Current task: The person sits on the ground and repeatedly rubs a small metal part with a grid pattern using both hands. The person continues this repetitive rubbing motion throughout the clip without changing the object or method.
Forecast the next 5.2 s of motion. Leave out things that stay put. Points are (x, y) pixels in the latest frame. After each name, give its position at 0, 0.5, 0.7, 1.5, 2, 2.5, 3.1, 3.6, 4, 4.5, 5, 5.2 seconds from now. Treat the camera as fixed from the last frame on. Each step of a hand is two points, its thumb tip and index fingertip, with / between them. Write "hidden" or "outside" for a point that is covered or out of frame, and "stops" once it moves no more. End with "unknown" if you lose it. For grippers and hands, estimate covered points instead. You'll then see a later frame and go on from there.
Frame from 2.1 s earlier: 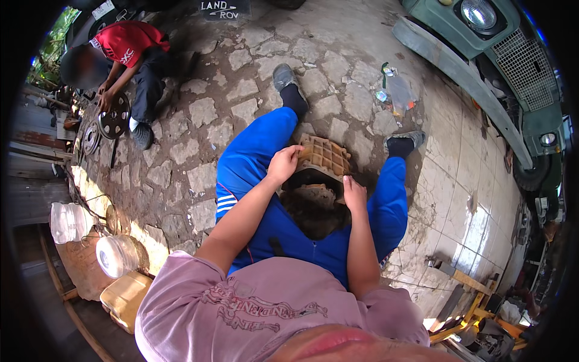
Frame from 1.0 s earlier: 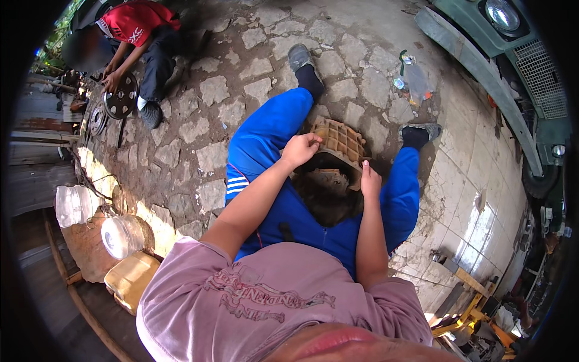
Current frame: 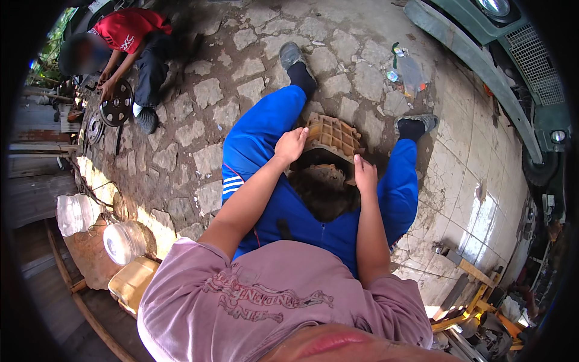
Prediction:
left hand: (307, 128)/(302, 137) (307, 141)/(303, 146) (304, 143)/(299, 147) (305, 139)/(297, 143) (303, 138)/(295, 143) (307, 133)/(297, 139) (306, 132)/(303, 131) (308, 134)/(306, 132) (311, 136)/(309, 134) (311, 133)/(308, 136) (315, 127)/(306, 138) (315, 127)/(305, 140)

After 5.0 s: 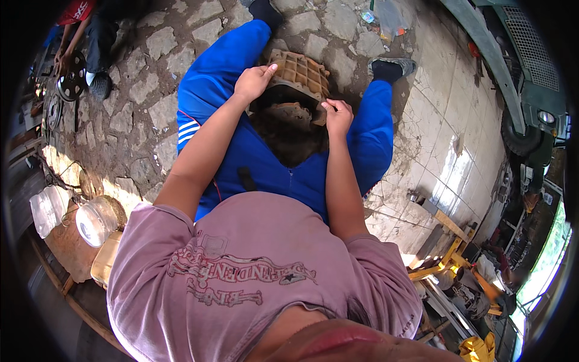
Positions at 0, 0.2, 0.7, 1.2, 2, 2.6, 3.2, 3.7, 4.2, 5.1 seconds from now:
left hand: (276, 65)/(267, 77) (277, 64)/(265, 80) (281, 70)/(266, 83) (271, 77)/(261, 81) (277, 78)/(275, 71) (279, 76)/(262, 73) (269, 64)/(254, 72) (262, 66)/(251, 75) (271, 72)/(261, 80) (267, 61)/(264, 70)
right hand: (323, 103)/(329, 100) (321, 102)/(326, 99) (328, 106)/(333, 102) (329, 106)/(333, 101) (319, 100)/(323, 95) (315, 95)/(319, 91) (315, 94)/(320, 92) (316, 96)/(321, 94) (316, 95)/(320, 93) (320, 98)/(325, 96)

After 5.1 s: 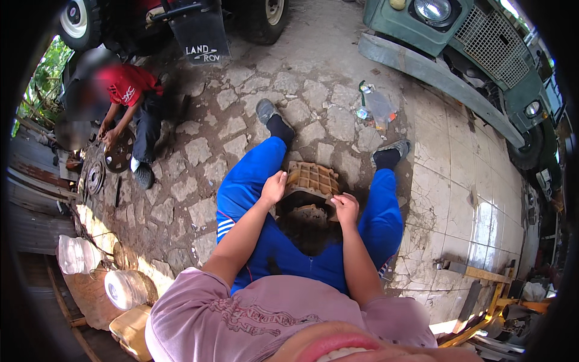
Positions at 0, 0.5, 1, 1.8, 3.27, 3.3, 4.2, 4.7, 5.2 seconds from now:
left hand: (285, 172)/(284, 179) (291, 176)/(285, 187) (285, 180)/(282, 187) (284, 176)/(279, 183) (293, 188)/(290, 185) (292, 188)/(289, 185) (289, 173)/(287, 179) (284, 177)/(282, 183) (294, 177)/(293, 182)
right hand: (333, 198)/(336, 195) (328, 197)/(331, 193) (333, 198)/(335, 196) (324, 197)/(325, 194) (317, 199)/(317, 196) (315, 199)/(315, 197) (342, 219)/(344, 219) (333, 221)/(342, 219) (344, 218)/(352, 216)

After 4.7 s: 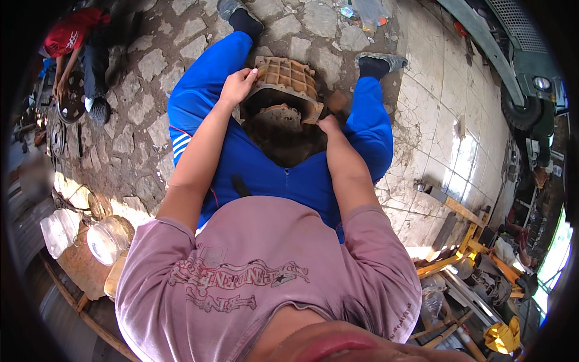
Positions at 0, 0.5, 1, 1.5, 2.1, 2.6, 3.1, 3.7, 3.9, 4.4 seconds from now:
flat gray-brown file: hidden hidden (318, 91) (345, 94) (343, 96) (320, 88) (339, 97) (331, 92) (326, 85) (338, 97)
small folded yellowish sandpaper: (261, 71) (272, 70) (272, 70) (274, 71) (273, 69) (268, 62) (266, 67) (267, 67) (267, 68) (269, 71)
left hand: (257, 72)/(255, 79) (269, 71)/(268, 78) (272, 72)/(269, 75) (274, 75)/(270, 76) (269, 73)/(274, 72) (270, 67)/(267, 59) (277, 74)/(259, 75) (277, 68)/(257, 81) (272, 70)/(256, 80) (263, 77)/(255, 79)
right hand: (315, 125)/(325, 123) (328, 123)/(337, 121) (326, 119)/(330, 101) (344, 114)/(352, 100) (347, 112)/(348, 100) (328, 110)/(332, 95) (346, 113)/(351, 101) (336, 108)/(341, 95) (332, 108)/(337, 92) (342, 110)/(347, 99)

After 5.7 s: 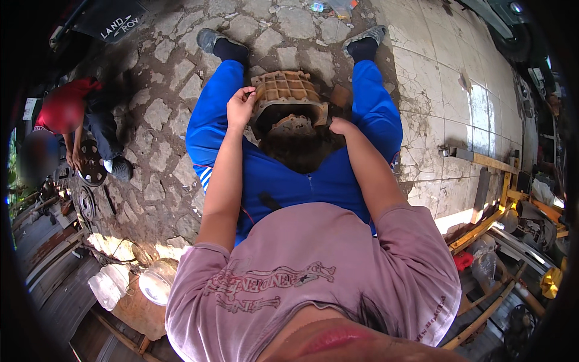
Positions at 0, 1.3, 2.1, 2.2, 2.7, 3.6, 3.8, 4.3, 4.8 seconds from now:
brown square of sandpaper: (340, 95) (331, 98) (313, 90) (312, 102) (326, 99) (317, 99) (317, 99) (311, 99) hidden
left hand: (254, 93)/(253, 90) (254, 104)/(254, 100) (254, 101)/(253, 98) (256, 101)/(255, 97) (262, 101)/(263, 97) (263, 96)/(262, 93) (256, 92)/(255, 95) stops
right hand: (331, 127)/(330, 123) (334, 98)/(333, 90) (320, 87)/(323, 74) (318, 95)/(315, 83) (331, 101)/(325, 95) (319, 101)/(320, 99) (318, 101)/(321, 99) (314, 97)/(319, 101) (302, 102)/(311, 103)

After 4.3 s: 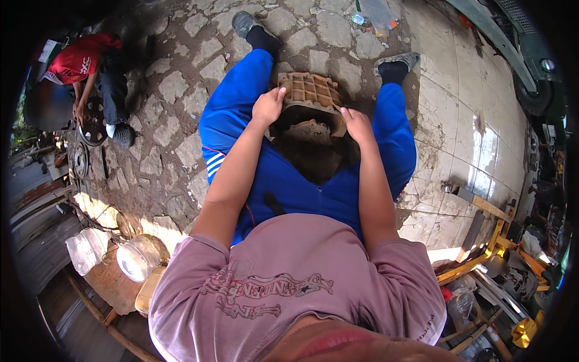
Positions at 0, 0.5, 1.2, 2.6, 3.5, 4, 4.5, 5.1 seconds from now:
left hand: (284, 88)/(281, 95) (288, 93)/(284, 94) (289, 112)/(287, 97) (285, 94)/(278, 93) (288, 96)/(275, 100) (279, 90)/(272, 94) (291, 93)/(280, 93) (295, 94)/(290, 94)
right hand: (342, 108)/(344, 113) (329, 110)/(336, 113) (328, 107)/(337, 113) (337, 100)/(334, 113) (332, 103)/(332, 103) (338, 107)/(339, 107) (341, 106)/(347, 111) (340, 108)/(345, 113)

